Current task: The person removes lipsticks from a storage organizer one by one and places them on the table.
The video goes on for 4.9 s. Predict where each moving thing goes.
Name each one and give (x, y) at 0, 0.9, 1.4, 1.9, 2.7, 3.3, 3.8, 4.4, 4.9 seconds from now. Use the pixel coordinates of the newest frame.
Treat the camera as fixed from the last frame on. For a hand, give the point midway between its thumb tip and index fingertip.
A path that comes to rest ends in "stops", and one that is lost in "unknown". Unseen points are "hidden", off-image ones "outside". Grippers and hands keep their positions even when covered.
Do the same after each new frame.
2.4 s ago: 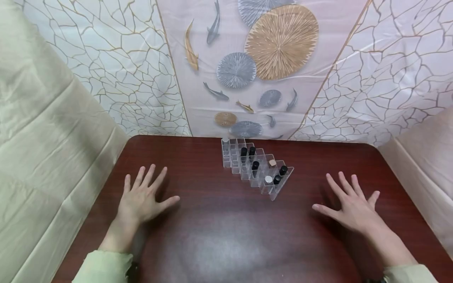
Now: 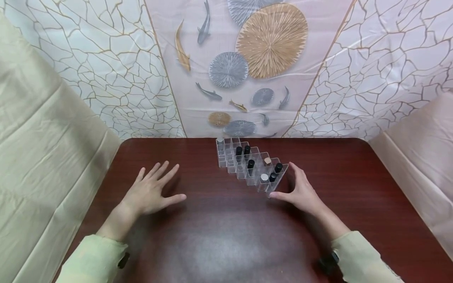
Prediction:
clear acrylic lipstick organizer: (250, 165) (250, 165) (250, 166) (246, 168) (239, 171) stops
silver lipstick: (221, 144) (220, 143) (218, 147) (213, 153) (203, 164) (200, 168) stops
black lipstick: (239, 153) (239, 153) (238, 155) (234, 159) (227, 165) stops
black lipstick: (247, 151) (247, 151) (246, 153) (241, 155) (234, 160) stops
left hand: (187, 180) (196, 183) (202, 183) unknown

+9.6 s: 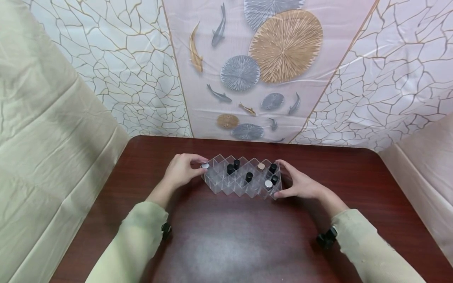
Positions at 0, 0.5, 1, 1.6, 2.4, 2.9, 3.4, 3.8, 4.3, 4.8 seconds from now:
silver lipstick: (206, 168) (206, 168) (205, 164) (202, 159) (200, 180) (201, 197) (199, 207) stops
left hand: (212, 165) (212, 164) (211, 159) (209, 153) (207, 174) (208, 191) (206, 201) stops

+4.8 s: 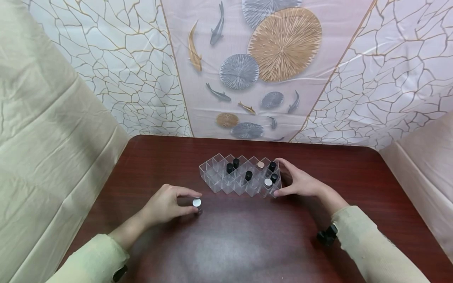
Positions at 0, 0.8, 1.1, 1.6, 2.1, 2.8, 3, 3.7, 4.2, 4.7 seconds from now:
left hand: (204, 201) (216, 180) (223, 172) (230, 166) (234, 164) (235, 166) (235, 167) (236, 165) (234, 161) (230, 168)

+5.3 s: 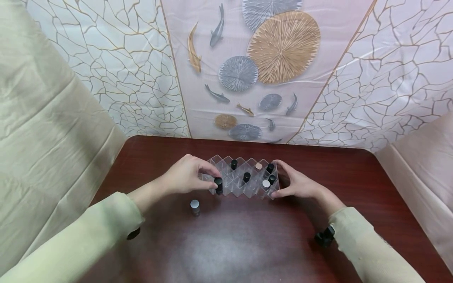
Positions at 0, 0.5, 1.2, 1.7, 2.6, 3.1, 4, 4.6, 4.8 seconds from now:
black lipstick: (219, 186) (215, 197) (213, 207) stops
left hand: (223, 182) (220, 195) (218, 204) (216, 204) (224, 196) (232, 178) (238, 161) stops

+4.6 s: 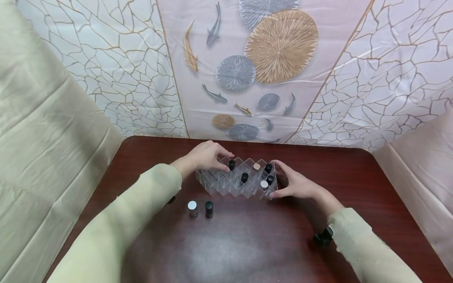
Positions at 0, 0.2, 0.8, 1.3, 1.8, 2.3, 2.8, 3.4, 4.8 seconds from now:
black lipstick: (232, 165) (232, 165) (232, 165) (233, 164) (233, 162) (231, 160) (227, 166) (228, 184) (227, 210)
left hand: (236, 163) (236, 164) (237, 165) (238, 163) (239, 159) (237, 157) (233, 163) (233, 179) (232, 206)

